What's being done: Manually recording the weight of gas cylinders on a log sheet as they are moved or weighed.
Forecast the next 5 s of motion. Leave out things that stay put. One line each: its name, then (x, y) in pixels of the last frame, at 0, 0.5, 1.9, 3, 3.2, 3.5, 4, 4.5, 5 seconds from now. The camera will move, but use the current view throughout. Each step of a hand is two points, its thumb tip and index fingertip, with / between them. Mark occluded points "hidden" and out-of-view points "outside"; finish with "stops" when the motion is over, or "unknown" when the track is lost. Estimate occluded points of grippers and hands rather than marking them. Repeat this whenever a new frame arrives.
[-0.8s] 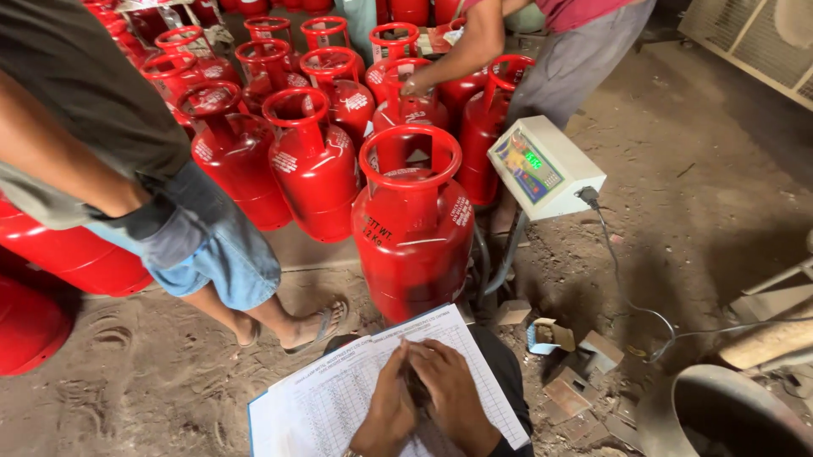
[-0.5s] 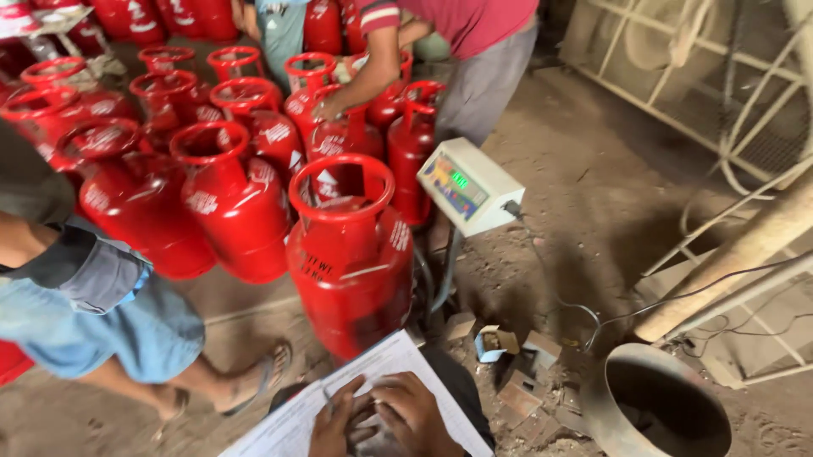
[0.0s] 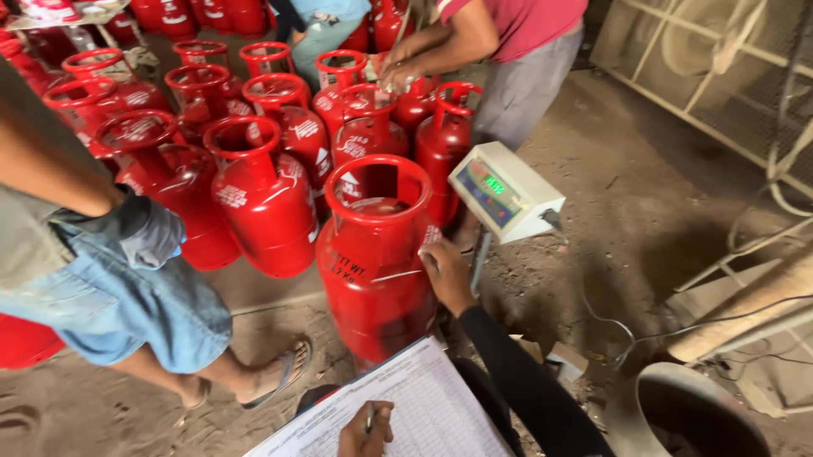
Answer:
blue-covered weight logbook: (381, 432) outside outside (367, 448) (367, 448) (368, 446) (366, 452) (382, 452) outside
dark ballpoint pen: (370, 419) (370, 419) outside outside outside outside outside outside outside
left hand: (382, 409)/(388, 411) (382, 406)/(391, 412) outside (392, 435)/(373, 393) (393, 434)/(374, 394) (393, 434)/(374, 395) (381, 436)/(362, 398) outside outside
right hand: (421, 256)/(422, 252) (428, 262)/(431, 258) outside/(419, 439) outside outside outside outside outside outside

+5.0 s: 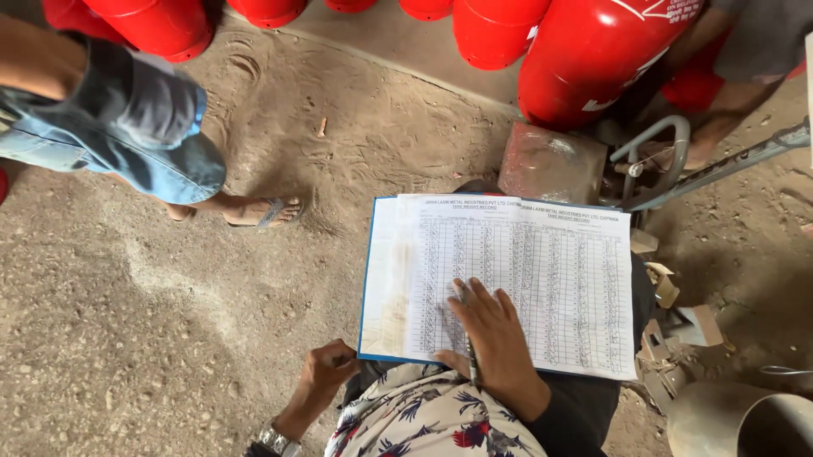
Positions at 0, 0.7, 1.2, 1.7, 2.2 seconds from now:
dark ballpoint pen: (469, 340) (455, 333) (474, 345) (604, 373) (583, 370)
left hand: (362, 364)/(358, 368) (343, 360)/(345, 349) (343, 333)/(348, 322) (347, 397)/(346, 392) (333, 381)/(329, 369)
right hand: (439, 348)/(455, 298) (423, 341)/(442, 293) (454, 317)/(458, 298) (587, 331)/(589, 330) (566, 330)/(569, 329)

